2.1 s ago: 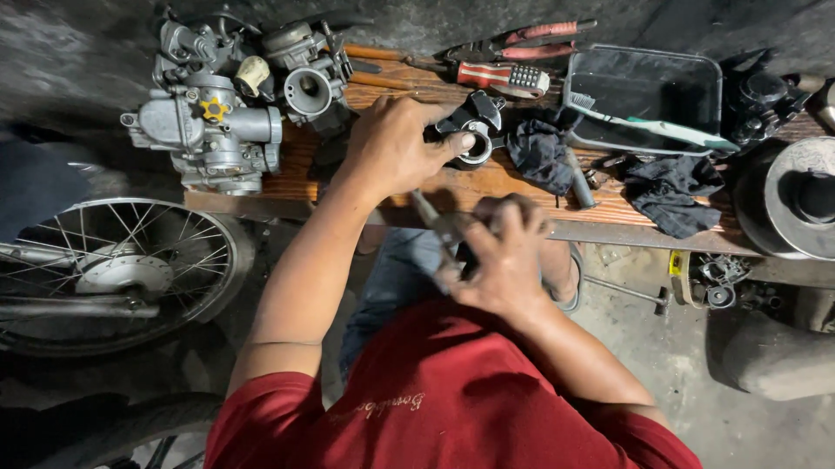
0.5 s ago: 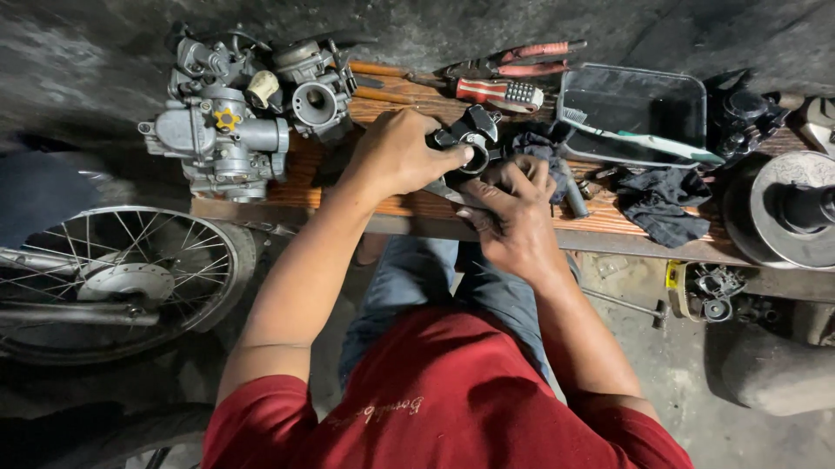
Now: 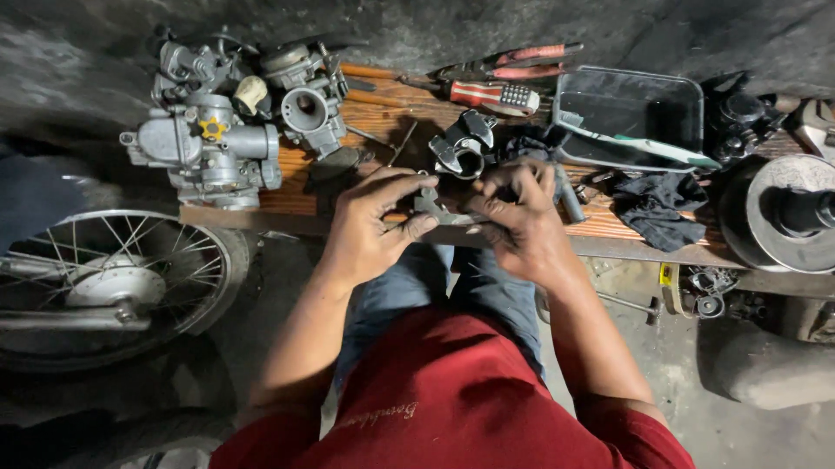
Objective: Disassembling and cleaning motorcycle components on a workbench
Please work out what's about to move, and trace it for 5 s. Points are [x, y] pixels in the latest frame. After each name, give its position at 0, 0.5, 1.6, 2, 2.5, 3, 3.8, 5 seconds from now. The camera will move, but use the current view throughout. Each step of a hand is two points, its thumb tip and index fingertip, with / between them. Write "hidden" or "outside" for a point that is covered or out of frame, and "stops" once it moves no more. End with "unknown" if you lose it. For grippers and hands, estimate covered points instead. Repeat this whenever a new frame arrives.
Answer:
grey curved metal caliper bracket: [450, 216] [445, 198] [468, 185] [469, 186] [471, 187] [475, 188] [467, 189] [432, 186]
left hand: [436, 217]/[437, 183] [399, 195]/[400, 182] [428, 176]/[431, 162] [428, 176]/[431, 163] [427, 177]/[425, 164] [429, 179]/[428, 167] [421, 171]/[419, 154] [403, 188]/[399, 167]
right hand: [466, 226]/[466, 206] [507, 189]/[520, 143] [504, 189]/[513, 154] [502, 189]/[513, 152] [503, 188]/[512, 155] [503, 187]/[513, 155] [504, 196]/[508, 181] [505, 195]/[507, 180]

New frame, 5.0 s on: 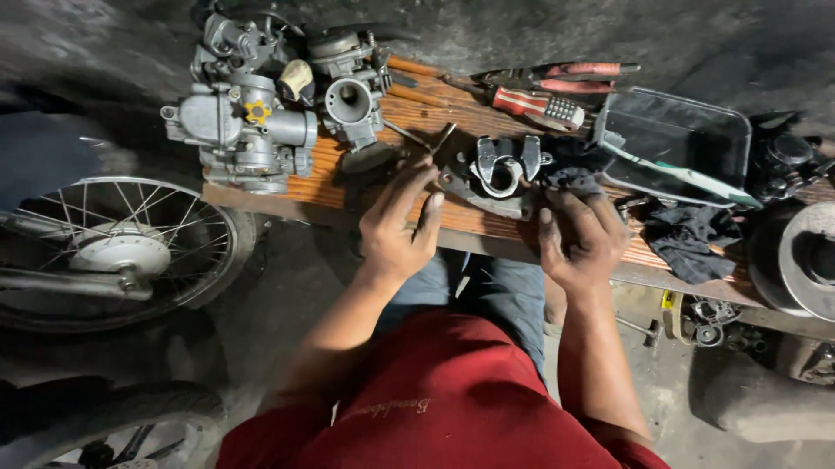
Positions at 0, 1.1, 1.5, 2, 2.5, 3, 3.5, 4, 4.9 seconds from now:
short oval brake pad: [368, 158] [368, 158] [367, 155] [358, 153] [350, 154] [377, 163] [483, 229] [517, 215] [503, 190]
left hand: [439, 191]/[439, 168] [342, 187]/[344, 169] [348, 193]/[342, 171] [334, 180]/[334, 161] [319, 160]/[321, 148] [370, 168]/[367, 158] [496, 241]/[495, 226] [490, 237]/[492, 200] [477, 204]/[458, 161]
right hand: [541, 211]/[546, 196] [571, 210]/[570, 199] [570, 211]/[569, 201] [566, 213]/[566, 203] [565, 214]/[566, 203] [500, 216]/[499, 200] [456, 256]/[476, 214] [532, 226]/[542, 187] [543, 183]/[552, 177]

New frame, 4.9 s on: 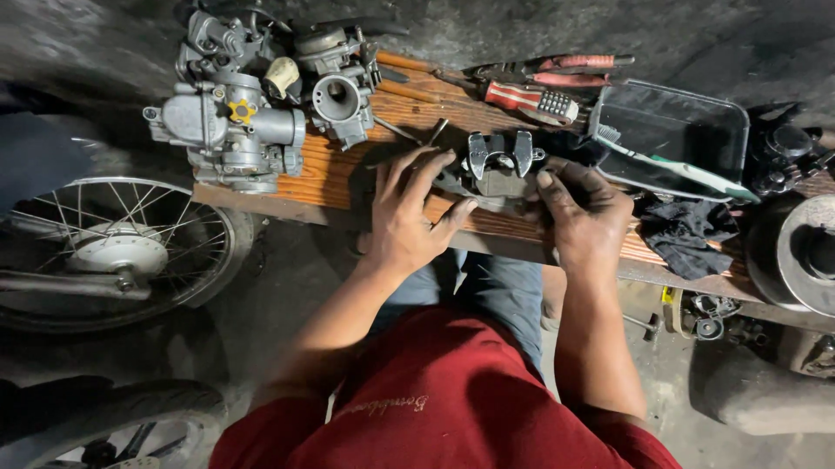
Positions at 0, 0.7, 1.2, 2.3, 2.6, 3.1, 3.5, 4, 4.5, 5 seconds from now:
dark brake pad with long eyelet arm: [367, 171] [367, 171] [367, 171] [379, 159] [380, 164] [379, 166] [399, 175] [484, 257] [507, 222] [479, 208]
left hand: [475, 199]/[455, 156] [475, 194]/[461, 161] [472, 192]/[464, 180] [409, 183]/[393, 158] [389, 183]/[378, 154] [384, 185]/[376, 153] [393, 180]/[398, 169] [472, 255]/[484, 246] [469, 224]/[465, 183] [440, 183]/[450, 154]
right hand: [540, 176]/[549, 171] [522, 181]/[532, 159] [532, 187]/[534, 160] [556, 208]/[553, 175] [541, 196]/[551, 173] [542, 197]/[550, 180] [550, 203]/[556, 187] [519, 249]/[522, 229] [558, 220]/[561, 209] [513, 230]/[520, 217]

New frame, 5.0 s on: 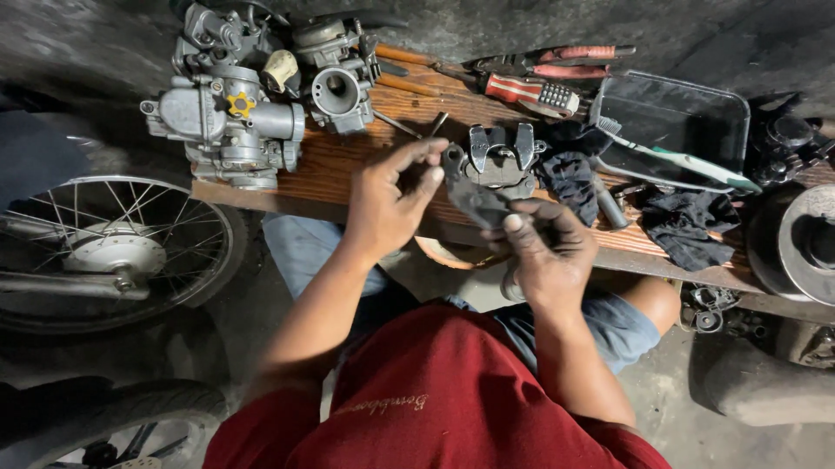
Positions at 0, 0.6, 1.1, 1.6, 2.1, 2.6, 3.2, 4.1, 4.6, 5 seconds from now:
black brake caliper body: [500, 151] [500, 151] [500, 151] [500, 151] [500, 151] [500, 151] [512, 148] [497, 155] [482, 148] [482, 147]
grey curved metal caliper bracket: [514, 191] [514, 191] [514, 191] [514, 191] [514, 191] [514, 191] [516, 190] [502, 194] [486, 153] [470, 128]
dark brake pad with long eyelet arm: [476, 201] [444, 200] [479, 190] [489, 172] [493, 168] [500, 161] [504, 166] [496, 167] hidden hidden
left hand: [437, 177]/[446, 147] [439, 155]/[451, 143] [441, 167]/[450, 144] [457, 183]/[451, 144] [465, 181]/[447, 137] [480, 188]/[462, 124] [498, 192]/[529, 122] [491, 204]/[498, 133] [472, 174]/[469, 133] [431, 138]/[443, 110]
right hand: [510, 222]/[517, 209] [450, 238]/[461, 219] [529, 208]/[531, 192] [570, 192]/[574, 171] [536, 184]/[546, 163] [549, 185]/[556, 161] [571, 191]/[575, 173] [550, 197]/[557, 178] stops

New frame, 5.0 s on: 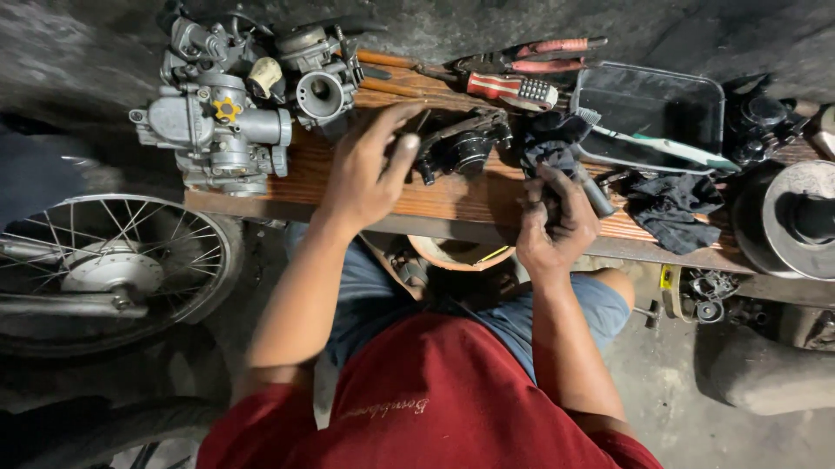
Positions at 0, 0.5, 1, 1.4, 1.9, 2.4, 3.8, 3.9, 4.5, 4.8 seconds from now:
grey curved metal caliper bracket: [454, 130] [454, 130] [454, 130] [454, 130] [454, 130] [471, 117] [469, 134] [470, 132] [432, 143] [436, 143]
thin metal pin bolt: hidden [372, 162] [381, 161] [451, 191] [506, 171] [503, 149] [494, 166] stops
left hand: [413, 139]/[424, 112] [367, 165]/[373, 142] [382, 177]/[374, 168] [451, 208]/[445, 200] [496, 193]/[492, 178] [480, 163]/[481, 101] [483, 200]/[500, 113] [487, 178]/[504, 104] [494, 124]/[498, 132] [494, 124]/[498, 132]
right hand: [537, 192]/[537, 171] [530, 197]/[530, 171] [526, 194]/[527, 170] [493, 212]/[504, 191] [519, 191]/[516, 185] [506, 175]/[510, 163] [495, 174]/[504, 175] [495, 174]/[505, 175] [501, 175]/[513, 177] [505, 175]/[514, 177]

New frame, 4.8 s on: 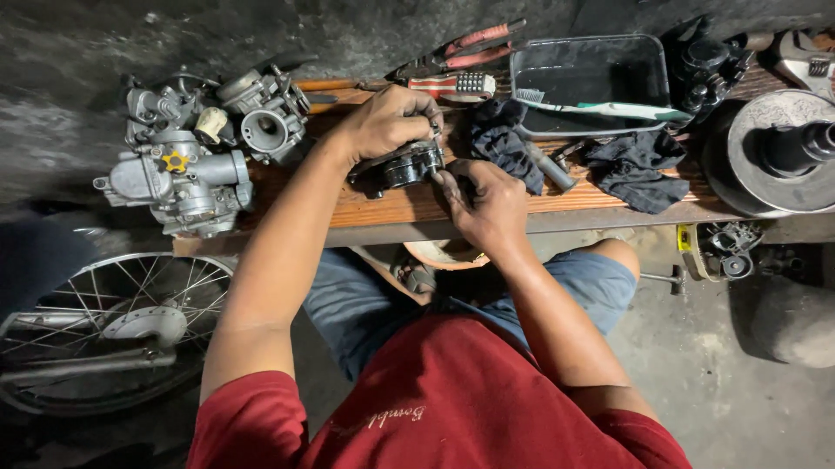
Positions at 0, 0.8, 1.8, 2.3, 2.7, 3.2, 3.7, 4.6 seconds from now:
black brake caliper body: [404, 167] [406, 171] [419, 182] [418, 188] [421, 188] [422, 189] [424, 191] [427, 198]
grey curved metal caliper bracket: [378, 160] [385, 160] [412, 190] [414, 199] stops
left hand: [427, 131]/[436, 137] [429, 134]/[447, 135] [413, 167]/[420, 145] [410, 176]/[418, 150] [413, 174]/[425, 155] [416, 181]/[424, 149] [419, 184]/[429, 156] [417, 175]/[430, 165]
right hand: [445, 176]/[455, 176] [444, 179]/[453, 176] [451, 172]/[447, 160] [448, 173]/[442, 164] [444, 175]/[442, 160] [445, 173]/[449, 163] [444, 174]/[449, 172] [435, 183]/[450, 172]

